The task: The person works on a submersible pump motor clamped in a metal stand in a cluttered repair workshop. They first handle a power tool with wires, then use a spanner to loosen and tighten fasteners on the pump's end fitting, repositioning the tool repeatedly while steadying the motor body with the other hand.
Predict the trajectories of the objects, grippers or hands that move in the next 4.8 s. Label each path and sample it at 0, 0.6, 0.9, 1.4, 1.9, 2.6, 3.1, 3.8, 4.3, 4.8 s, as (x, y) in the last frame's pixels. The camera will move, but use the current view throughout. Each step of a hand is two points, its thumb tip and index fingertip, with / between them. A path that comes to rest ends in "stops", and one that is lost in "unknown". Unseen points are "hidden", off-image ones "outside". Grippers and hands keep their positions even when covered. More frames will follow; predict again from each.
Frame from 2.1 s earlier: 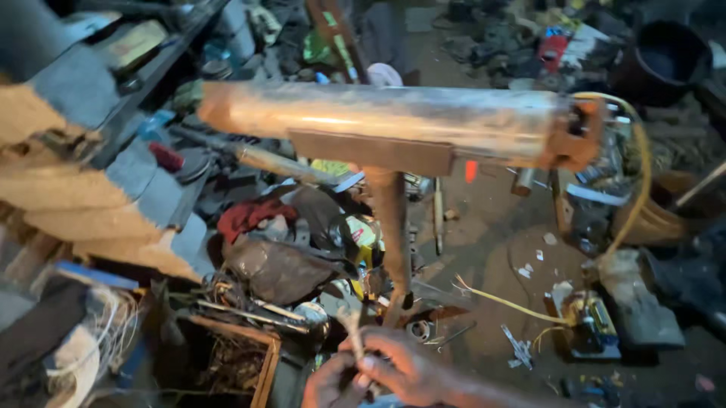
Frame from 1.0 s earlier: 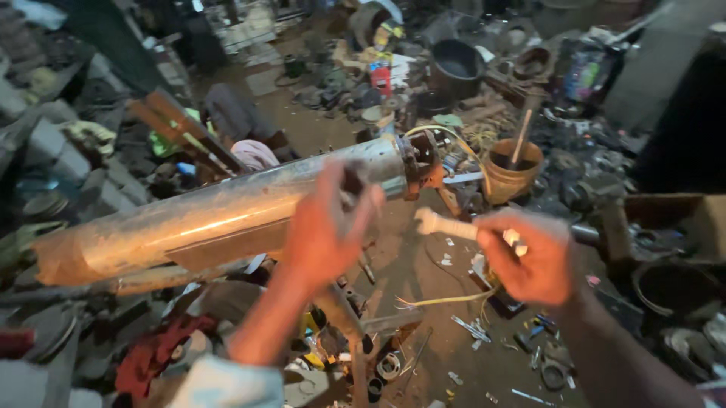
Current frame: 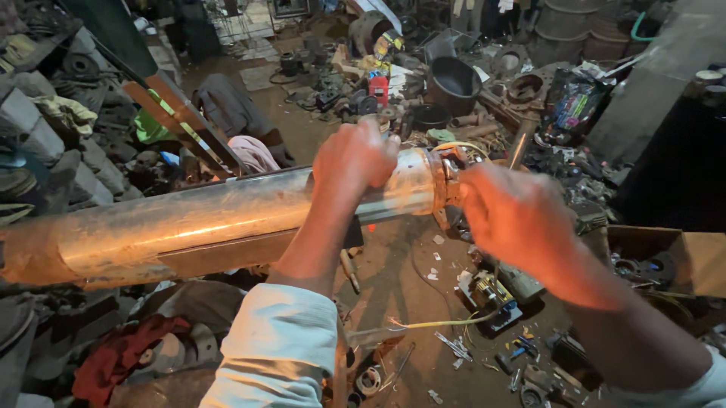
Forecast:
steel open-ended spanner: (463, 187) (467, 185) (474, 184) (474, 184) (480, 223) (510, 175) (483, 146) (491, 150) (537, 129) (505, 156)
cylindrical steel submersible pump motor: (244, 221) (250, 214) (261, 215) (264, 220) (275, 211) (270, 211) (274, 211) (275, 207) (275, 209) (269, 207)
left hand: (395, 137)/(369, 140) (403, 142)/(368, 154) (401, 149)/(357, 170) (407, 150)/(358, 165) (412, 141)/(363, 163) (403, 138)/(358, 153) (406, 137)/(360, 149) (407, 135)/(363, 144) (410, 136)/(362, 142) (404, 138)/(358, 144)
right hand: (464, 192)/(467, 187) (540, 156)/(497, 158) (486, 173)/(475, 189) (476, 135)/(459, 169) (473, 252)/(469, 251) (661, 133)/(588, 187) (555, 61)/(536, 127) (587, 71)/(555, 135) (651, 71)/(632, 107) (621, 61)/(597, 107)

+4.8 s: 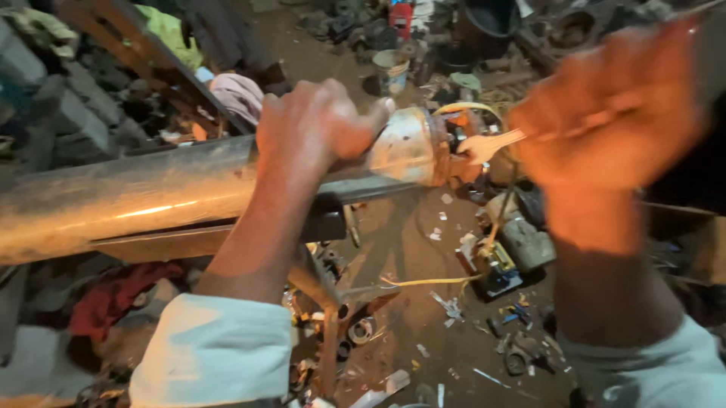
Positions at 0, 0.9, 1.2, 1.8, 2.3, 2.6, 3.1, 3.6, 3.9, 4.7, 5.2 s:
steel open-ended spanner: (516, 136) (507, 111) (482, 160) (475, 175) (494, 208) (495, 286) (474, 269) (474, 208) (457, 192) (445, 184) (445, 185)
cylindrical steel submersible pump motor: (227, 179) (226, 180) (225, 180) (226, 181) (231, 182) (253, 182) (253, 182) (256, 161) (253, 164) (245, 167) (241, 165)
left hand: (392, 103)/(338, 104) (381, 103)/(327, 111) (380, 106)/(326, 113) (387, 99)/(335, 99) (380, 102)/(327, 102) (482, 275)/(491, 231) (470, 245)/(450, 181) (391, 178)/(384, 91) (384, 179)/(374, 94) (406, 156)/(367, 91) (367, 110)/(303, 114)
right hand: (710, 15)/(655, 85) (659, 15)/(612, 79) (639, 74)/(583, 136) (630, 141)/(570, 185) (643, 201)/(584, 241) (659, 277)/(591, 310) (491, 285)/(468, 271) (485, 233)/(487, 216) (469, 222)/(467, 208) (443, 221)/(445, 180) (419, 215)/(451, 194)

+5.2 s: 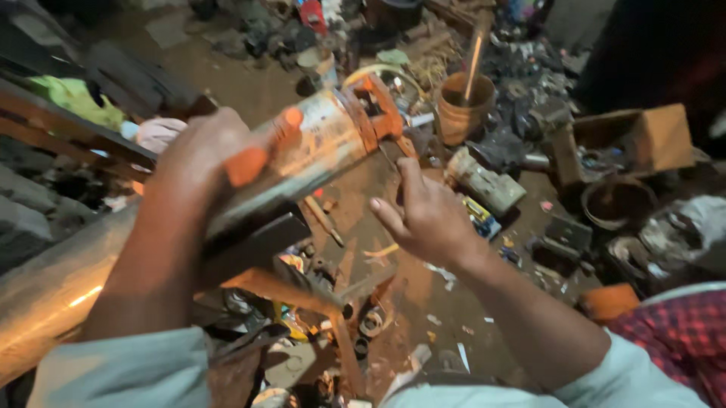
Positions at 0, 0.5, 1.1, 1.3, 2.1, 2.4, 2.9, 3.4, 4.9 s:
steel open-ended spanner: (395, 168) (397, 167) (401, 164) (400, 165) (392, 163) (389, 161) (384, 159) (378, 178) (357, 199)
cylindrical steel submersible pump motor: (187, 215) (147, 239) (128, 247) (128, 253) (151, 243) (165, 222) (163, 223) (156, 217) (161, 228)
left hand: (295, 121)/(234, 143) (300, 118)/(260, 145) (306, 108)/(271, 123) (301, 111)/(268, 132) (303, 119)/(252, 132) (300, 117)/(245, 142) (295, 111)/(241, 144) (276, 110)/(220, 132) (283, 102)/(227, 146)
right hand: (380, 204)/(402, 174) (380, 186)/(406, 171) (388, 171)/(409, 168) (390, 168)/(411, 173) (374, 174)/(400, 156) (429, 162)/(460, 119) (375, 165)/(387, 164) (392, 199)/(394, 192) (370, 212)/(374, 204)

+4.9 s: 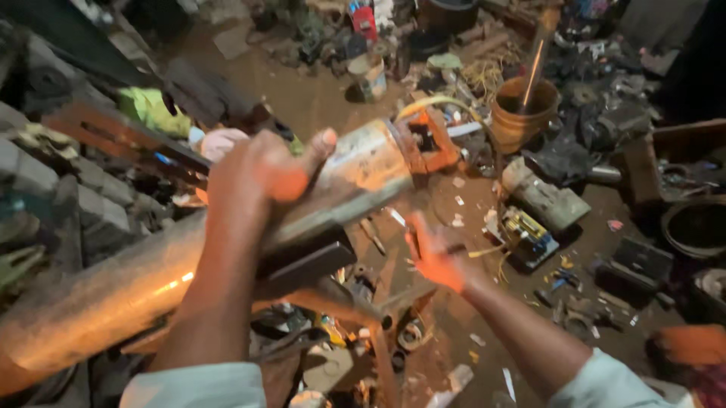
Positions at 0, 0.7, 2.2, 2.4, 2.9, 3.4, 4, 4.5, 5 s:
steel open-ended spanner: (402, 221) (441, 180) (443, 197) (460, 220) hidden hidden (476, 198) (450, 182) (467, 206)
cylindrical steel submersible pump motor: (216, 252) (213, 245) (212, 248) (217, 243) (207, 254) (212, 245) (223, 238) (215, 241) (219, 243)
left hand: (332, 133)/(279, 173) (326, 125)/(275, 149) (324, 123)/(276, 146) (325, 125)/(276, 145) (320, 127)/(274, 145) (319, 124)/(275, 147) (329, 125)/(275, 141) (330, 122)/(282, 140) (331, 123)/(284, 142)
right hand: (414, 235)/(419, 226) (457, 211)/(458, 202) (454, 219)/(452, 194) (461, 242)/(455, 240) unknown

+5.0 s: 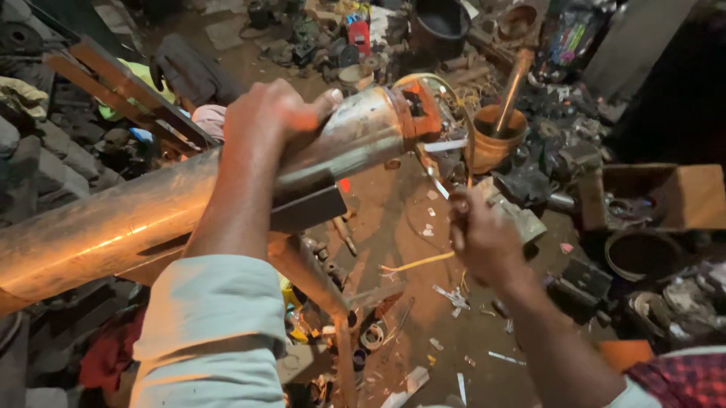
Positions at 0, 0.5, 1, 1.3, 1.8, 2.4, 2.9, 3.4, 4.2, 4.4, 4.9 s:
steel open-ended spanner: (442, 190) (433, 171) (443, 186) (433, 162) (443, 184) (441, 164) (448, 158) (465, 232) (450, 92) (444, 71) (450, 35)
right hand: (446, 213)/(449, 197) (440, 195)/(442, 184) (444, 199)/(447, 187) (445, 195)/(450, 191) (428, 192)/(423, 186) (420, 149)/(422, 154) (422, 159)/(426, 166) (457, 210)/(453, 207) (459, 90)/(457, 76) (443, 71)/(443, 55) outside

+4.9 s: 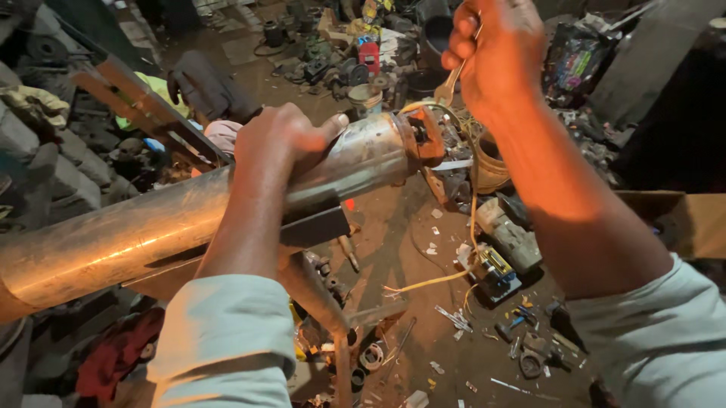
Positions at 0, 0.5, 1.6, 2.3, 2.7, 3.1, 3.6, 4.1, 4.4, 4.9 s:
steel open-ended spanner: (459, 68) (448, 72) (456, 101) (433, 85) (458, 107) (461, 103) (449, 122) (433, 156) (444, 177) (446, 161)
left hand: (341, 119)/(294, 134) (344, 118)/(295, 138) (346, 120)/(297, 133) (349, 118)/(301, 126) (352, 117)/(308, 125) (352, 119)/(310, 124) (351, 116)/(309, 123) (350, 124)/(310, 148) (350, 126)/(311, 151) (344, 126)/(302, 155)
right hand: outside/(476, 11) (492, 17)/(466, 57) (523, 19)/(484, 52) (440, 20)/(444, 30) (499, 40)/(467, 85) (513, 51)/(474, 94) (491, 87)/(473, 124) (469, 153)/(456, 172) (472, 133)/(452, 176) (424, 116)/(421, 163)

